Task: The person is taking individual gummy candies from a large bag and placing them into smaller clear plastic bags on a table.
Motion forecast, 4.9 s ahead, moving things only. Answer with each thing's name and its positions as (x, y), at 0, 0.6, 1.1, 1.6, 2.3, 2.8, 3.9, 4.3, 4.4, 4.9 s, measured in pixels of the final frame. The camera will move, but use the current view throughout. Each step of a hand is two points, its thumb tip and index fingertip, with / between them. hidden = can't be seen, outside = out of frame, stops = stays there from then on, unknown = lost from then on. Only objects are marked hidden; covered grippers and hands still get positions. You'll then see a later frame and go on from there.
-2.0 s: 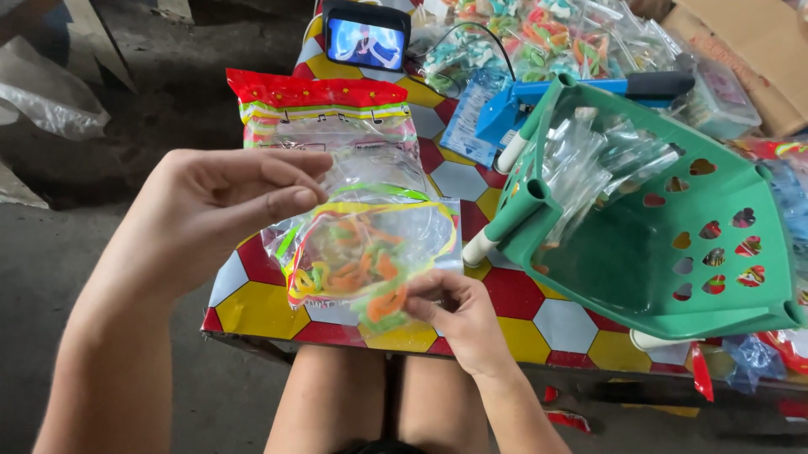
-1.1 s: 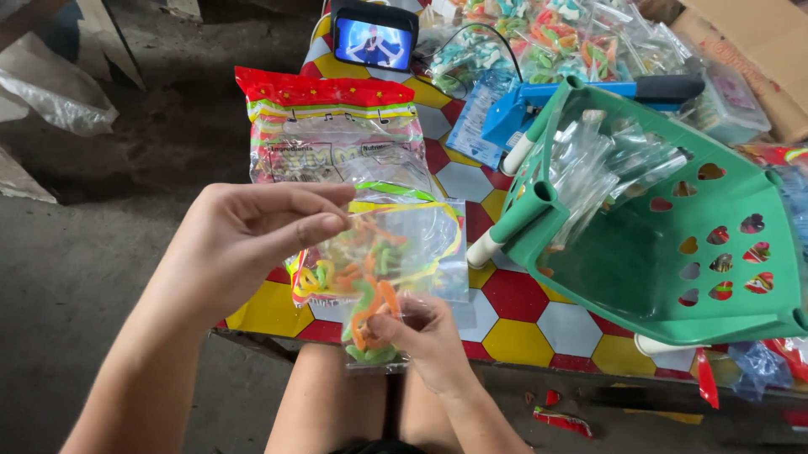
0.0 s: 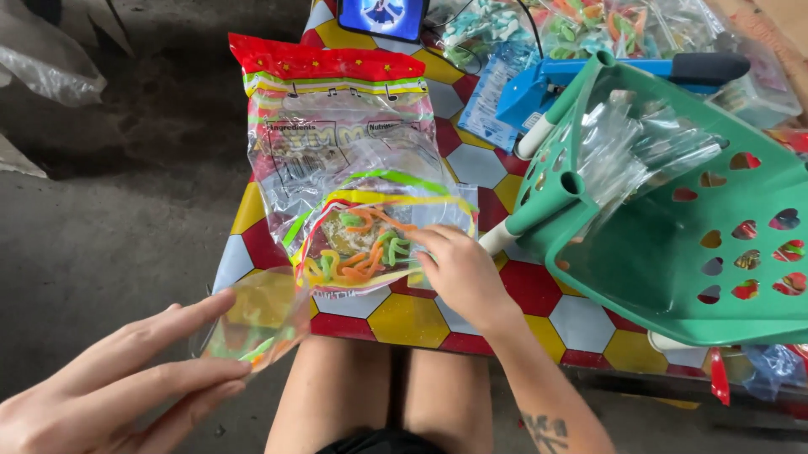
small clear bag of orange and green gummies: (256, 322) (272, 319) (317, 307) (371, 306) (282, 291) (319, 256) (362, 244) (353, 241) (350, 245) (342, 236)
green gummy worm: (393, 247) (389, 243) (415, 251) (425, 283) hidden hidden hidden hidden hidden hidden
orange gummy worm: (360, 266) (360, 266) (360, 266) (362, 264) (365, 262) (395, 236) (389, 247) hidden hidden hidden
left hand: (226, 387)/(243, 364) (247, 377)/(255, 356) (311, 358)/(315, 344) (373, 347)/(376, 337) (280, 344)/(287, 335) (310, 303)/(311, 293) (371, 283)/(377, 262) (344, 257)/(341, 251) (340, 257)/(339, 250) (333, 265)/(332, 256)
right hand: (419, 255)/(408, 234) (399, 258)/(395, 232) (432, 252)/(435, 248) (446, 292)/(461, 286) (370, 282)/(374, 249) (405, 239)/(403, 224) (377, 260)/(368, 227) (419, 240)/(413, 228) (413, 247)/(403, 236) (380, 233)/(394, 232)

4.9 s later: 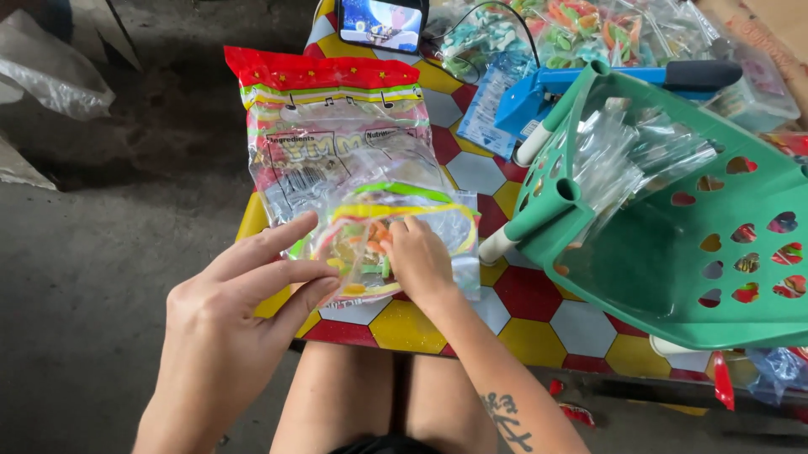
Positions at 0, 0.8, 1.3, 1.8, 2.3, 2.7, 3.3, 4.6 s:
small clear bag of orange and green gummies: (338, 252) (334, 263) (332, 267) (325, 268) (323, 269) (324, 268) (320, 275) (445, 254)
bunch of orange gummy worms: (380, 236) (407, 249) (438, 256) (450, 259) (433, 245) (402, 247) (375, 240) (456, 273)
left hand: (330, 281)/(329, 273) (330, 281)/(329, 275) (326, 283)/(323, 274) (318, 285)/(317, 276) (318, 285)/(314, 277) (317, 284)/(315, 276) (303, 286)/(301, 281) (453, 256)/(456, 251)
right hand: (380, 244)/(394, 243) (424, 258)/(427, 241) (431, 266)/(443, 260) (444, 265)/(444, 258) (427, 262)/(438, 253) (410, 256)/(414, 247) (380, 252)/(374, 243) (546, 210)/(542, 175)

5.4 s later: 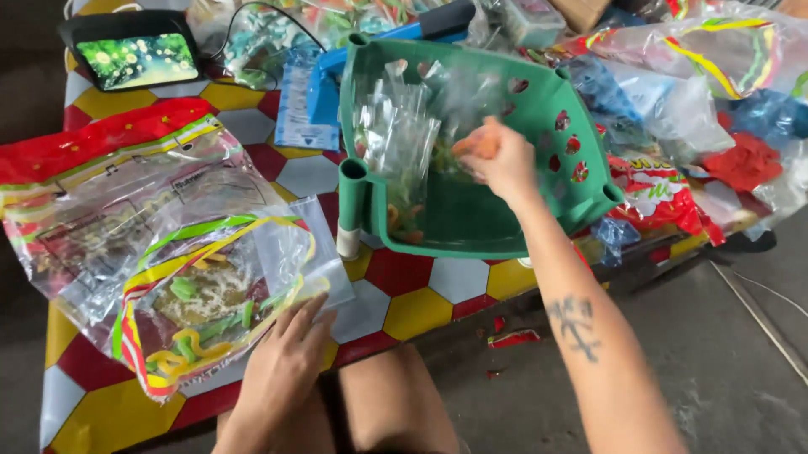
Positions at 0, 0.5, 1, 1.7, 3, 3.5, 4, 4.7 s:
small clear bag of orange and green gummies: (467, 126) (449, 137) stops
small clear plastic bag: hidden (313, 259) (312, 266) (314, 285) outside outside outside outside
bunch of green and yellow gummy worms: (187, 351) (187, 351) (187, 351) (187, 351) (188, 322) (175, 349) (214, 277) (242, 245)
left hand: (326, 334)/(333, 309) (316, 326)/(316, 296) (314, 331)/(331, 302) (322, 355)/(338, 326) outside outside outside outside
right hand: (460, 162)/(463, 148) (444, 180)/(451, 141) (440, 178)/(458, 147) (356, 321)/(339, 318) (192, 341)/(172, 328) (167, 373)/(188, 361) (203, 290)/(222, 292) (234, 273)/(223, 262)

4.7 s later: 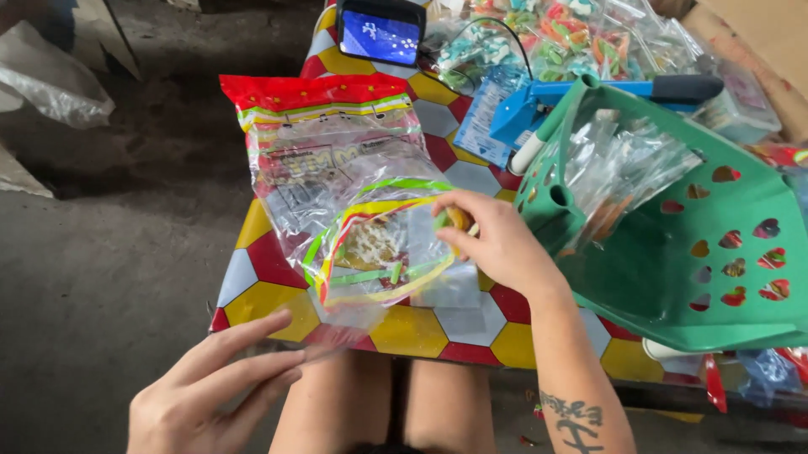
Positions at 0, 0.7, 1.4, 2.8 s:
small clear plastic bag: (303, 347) (319, 365) (461, 262) (411, 246)
bunch of green and yellow gummy worms: (453, 219) (463, 221) (476, 222) (484, 226)
left hand: (293, 377)/(296, 358) (283, 375)/(292, 363) (465, 267)/(469, 264) (411, 263)/(409, 255)
right hand: (433, 239)/(426, 226) (378, 262)/(344, 255) (484, 235)/(455, 206) (473, 239)/(487, 227)

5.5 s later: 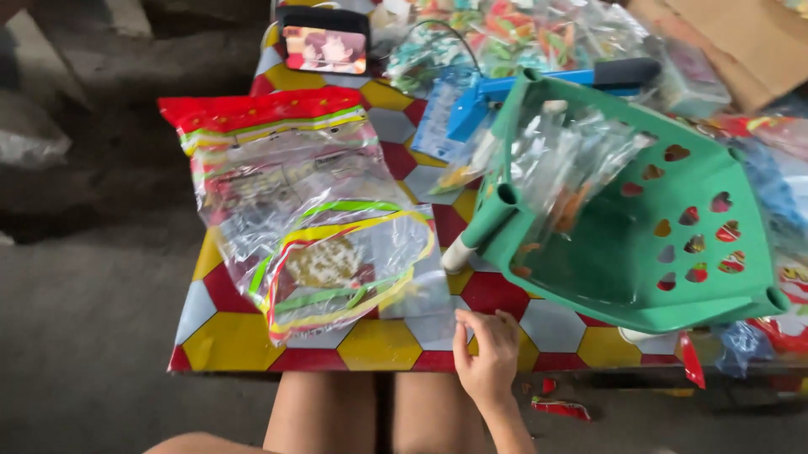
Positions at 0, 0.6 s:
large red-topped candy bag: (303, 212) (264, 177)
left hand: outside/(590, 420) (172, 175)/(179, 140)

